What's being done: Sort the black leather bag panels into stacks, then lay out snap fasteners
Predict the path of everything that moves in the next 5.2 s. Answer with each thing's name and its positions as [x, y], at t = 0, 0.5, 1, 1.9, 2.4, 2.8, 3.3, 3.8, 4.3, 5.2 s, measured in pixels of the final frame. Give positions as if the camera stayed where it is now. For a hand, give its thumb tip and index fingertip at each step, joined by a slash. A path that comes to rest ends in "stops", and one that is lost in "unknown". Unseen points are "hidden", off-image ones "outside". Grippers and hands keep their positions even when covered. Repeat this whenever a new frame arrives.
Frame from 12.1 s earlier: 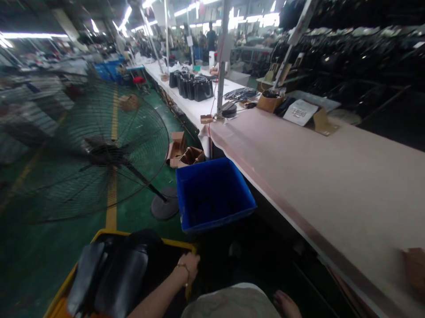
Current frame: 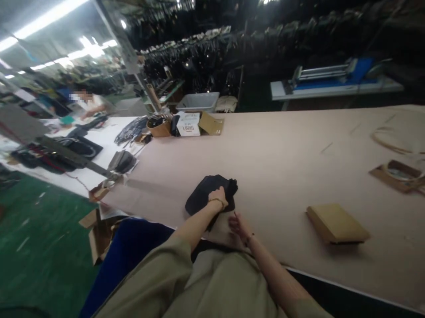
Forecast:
stack of black leather panels: [210, 195] [197, 174] [212, 196] stops
left hand: [227, 206]/[222, 193] [202, 182]/[199, 170] [227, 220]/[224, 204] [223, 210]/[221, 204] [190, 184]/[195, 183] [217, 202]/[216, 201] [190, 184]/[195, 181] [222, 206]/[217, 201] stops
right hand: [235, 212]/[232, 215] [208, 163]/[200, 166] unknown

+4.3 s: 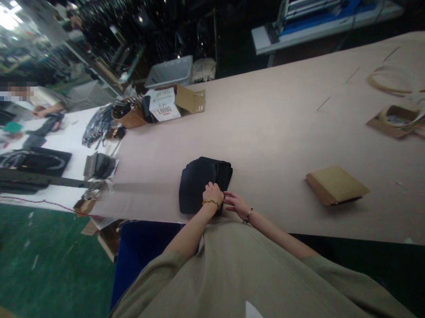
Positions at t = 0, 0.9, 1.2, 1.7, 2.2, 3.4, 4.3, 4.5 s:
left hand: [220, 191]/[216, 188] [220, 191]/[216, 189] [211, 191]/[215, 183] [224, 196]/[217, 190] [212, 192]/[216, 183] [217, 196]/[216, 188] [213, 196]/[218, 186] [219, 196]/[218, 192]

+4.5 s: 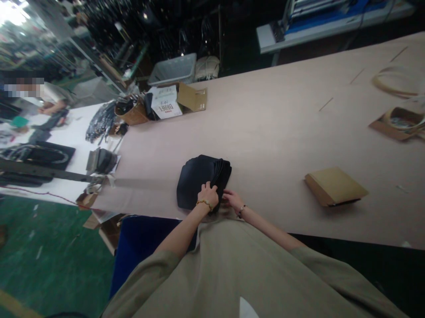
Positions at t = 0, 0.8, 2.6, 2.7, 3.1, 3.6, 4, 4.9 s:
stack of black leather panels: hidden hidden hidden hidden [199, 180] [155, 166] [143, 170] [143, 170]
left hand: [217, 193]/[216, 190] [217, 194]/[216, 188] [208, 193]/[213, 185] [208, 194]/[213, 189] [218, 199]/[214, 190] [142, 165]/[142, 157] [172, 178]/[174, 176] [218, 196]/[217, 193]

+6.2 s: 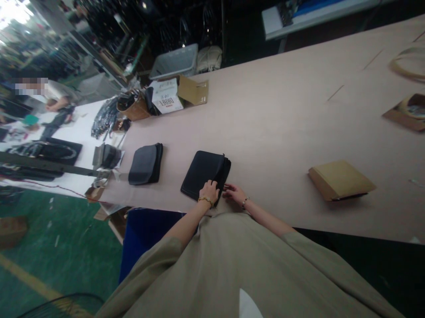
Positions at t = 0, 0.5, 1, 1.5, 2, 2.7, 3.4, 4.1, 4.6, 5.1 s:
left hand: [217, 190]/[216, 185] [206, 184]/[208, 179] [207, 181]/[209, 181] [219, 188]/[215, 183] [217, 186]/[221, 183] [221, 190]/[218, 182] [215, 186]/[217, 182] [220, 190]/[217, 184] [220, 191]/[218, 184] [214, 187]/[215, 181]

